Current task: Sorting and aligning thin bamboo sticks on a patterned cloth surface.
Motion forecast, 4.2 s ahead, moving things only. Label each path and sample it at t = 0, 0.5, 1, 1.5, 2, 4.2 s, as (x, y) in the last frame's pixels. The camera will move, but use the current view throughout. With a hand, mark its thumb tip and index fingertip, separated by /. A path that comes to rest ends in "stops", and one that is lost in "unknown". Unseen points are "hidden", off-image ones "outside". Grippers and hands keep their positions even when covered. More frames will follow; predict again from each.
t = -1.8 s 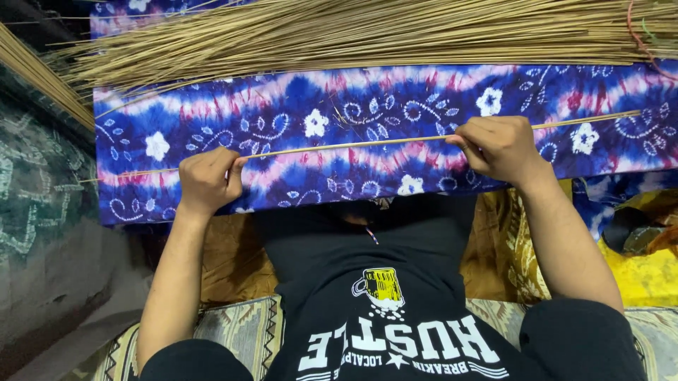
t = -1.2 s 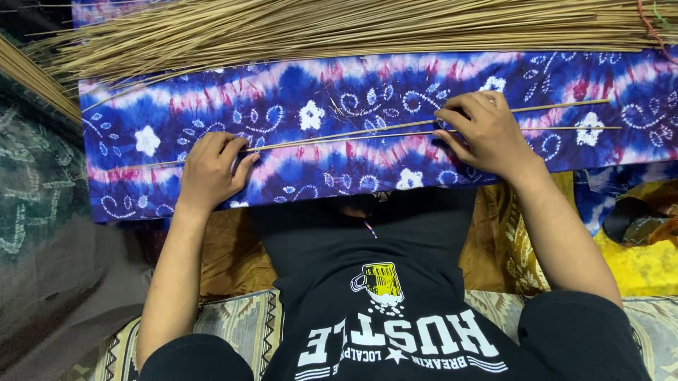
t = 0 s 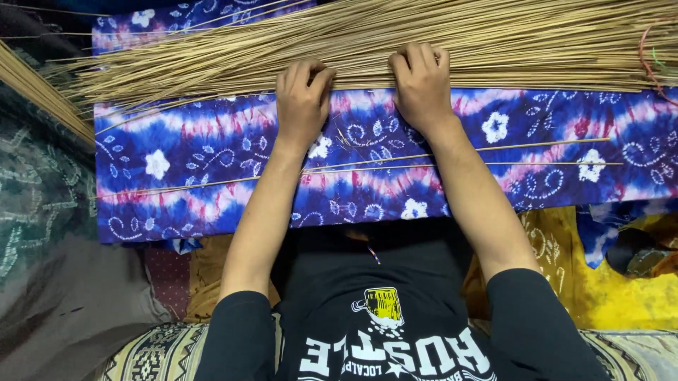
left hand: (330, 81)/(331, 70) (321, 78)/(324, 68) (330, 85)/(324, 72) (324, 77)/(313, 63) (333, 82)/(323, 64) (320, 79)/(312, 66)
right hand: (409, 69)/(394, 59) (386, 69)/(390, 64) (388, 64)/(394, 64) (395, 54)/(403, 55) (408, 79)/(396, 53) (390, 52)/(369, 14)

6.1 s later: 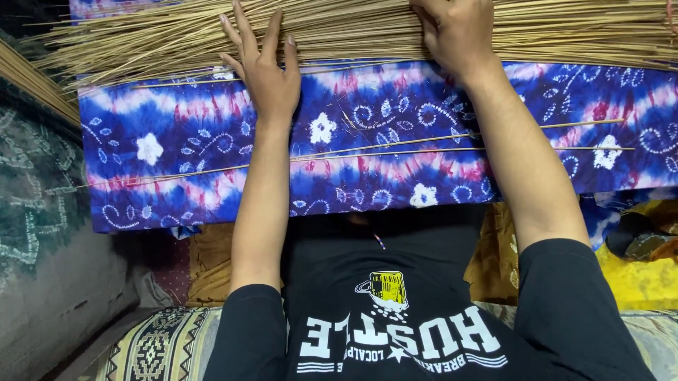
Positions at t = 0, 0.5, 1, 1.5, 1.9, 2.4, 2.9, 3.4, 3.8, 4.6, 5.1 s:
thin bamboo stick: hidden hidden hidden hidden (378, 30) (389, 12) (408, 110) (414, 145) (406, 142) (381, 145) (345, 158)
left hand: (287, 38)/(281, 8) (297, 36)/(299, 27) (291, 32)/(291, 30) (264, 33)/(267, 30) (302, 43)/(301, 43) (276, 41)/(270, 35) (385, 114)/(390, 111) (343, 153)/(354, 150) (300, 143)/(310, 143) (320, 149)/(328, 150) (323, 155)/(332, 155)
right hand: (422, 4)/(413, 2) (426, 8)/(422, 9) (455, 5)/outside outside (436, 21)/(453, 19) (474, 0)/(503, 6) (428, 100)/(432, 105) (406, 143)/(404, 146) (434, 141)/(429, 142) (432, 141)/(429, 142) (429, 149)/(426, 147)

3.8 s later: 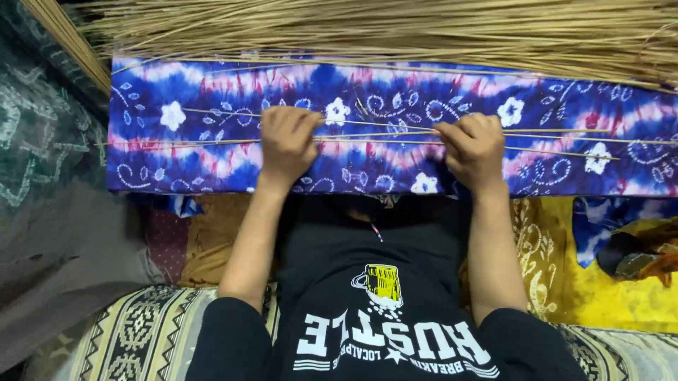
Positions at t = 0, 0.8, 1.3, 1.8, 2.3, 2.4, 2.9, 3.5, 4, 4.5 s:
thin bamboo stick: (413, 128) (390, 131) (355, 140) (325, 138) (390, 124) (405, 128) (381, 126) (419, 139) (439, 135) (415, 128)
left hand: (315, 121)/(324, 122) (333, 130)/(340, 131) (335, 135)/(344, 135) (337, 132)/(340, 135) (331, 126)/(333, 129) (344, 129)/(346, 132) (315, 125)/(319, 128) (346, 136)/(352, 138) (334, 144)/(341, 145) (294, 133)/(299, 136)
right hand: (439, 131)/(435, 132) (437, 131)/(434, 132) (433, 139)/(431, 136) (439, 138)/(435, 137) (467, 128)/(459, 126) (451, 132)/(442, 130) (444, 136)/(440, 133) (425, 140)/(417, 137) (415, 146)/(407, 138) (455, 130)/(447, 130)

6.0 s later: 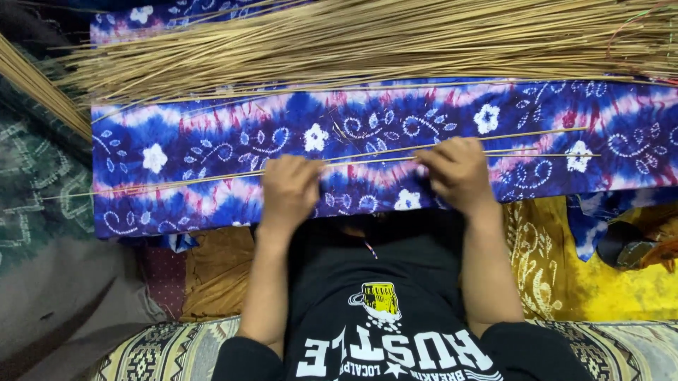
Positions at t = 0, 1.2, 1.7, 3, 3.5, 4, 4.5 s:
thin bamboo stick: (307, 166) (363, 156) (413, 152) (435, 166) (441, 155) (451, 156) (464, 159)
left hand: (317, 170)/(321, 171) (308, 164)/(309, 165) (295, 166)/(298, 168) (323, 179)/(330, 180) (323, 171)/(331, 171) (320, 173)/(331, 173) (327, 179)/(339, 177)
right hand: (430, 161)/(419, 159) (459, 150)/(453, 150) (461, 148)/(456, 146) (423, 171)/(410, 171) (419, 160)/(407, 161) (417, 166)/(401, 162) (410, 168)/(401, 168)

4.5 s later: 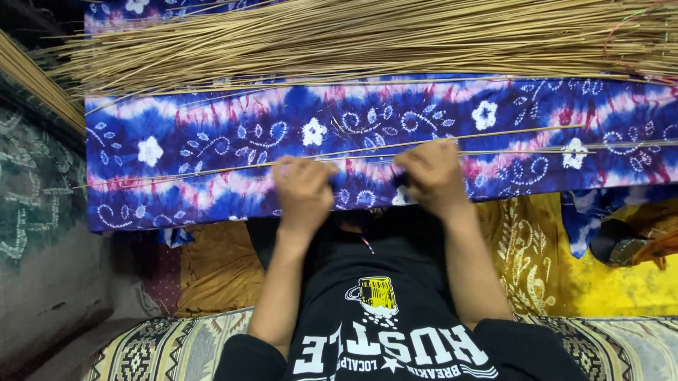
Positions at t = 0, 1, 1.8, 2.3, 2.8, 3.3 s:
thin bamboo stick: (461, 155) (469, 173) (445, 165) (444, 167) (432, 169) (371, 167)
left hand: (324, 174)/(336, 172) (345, 185)/(350, 187) (298, 178)/(304, 180) (306, 175)/(308, 178) (301, 184)/(304, 187) (277, 178)/(294, 176)
right hand: (408, 164)/(398, 163) (391, 186)/(380, 184) (435, 172)/(423, 167) (430, 175)/(416, 170) (424, 180)/(413, 172) (444, 173)/(431, 167)

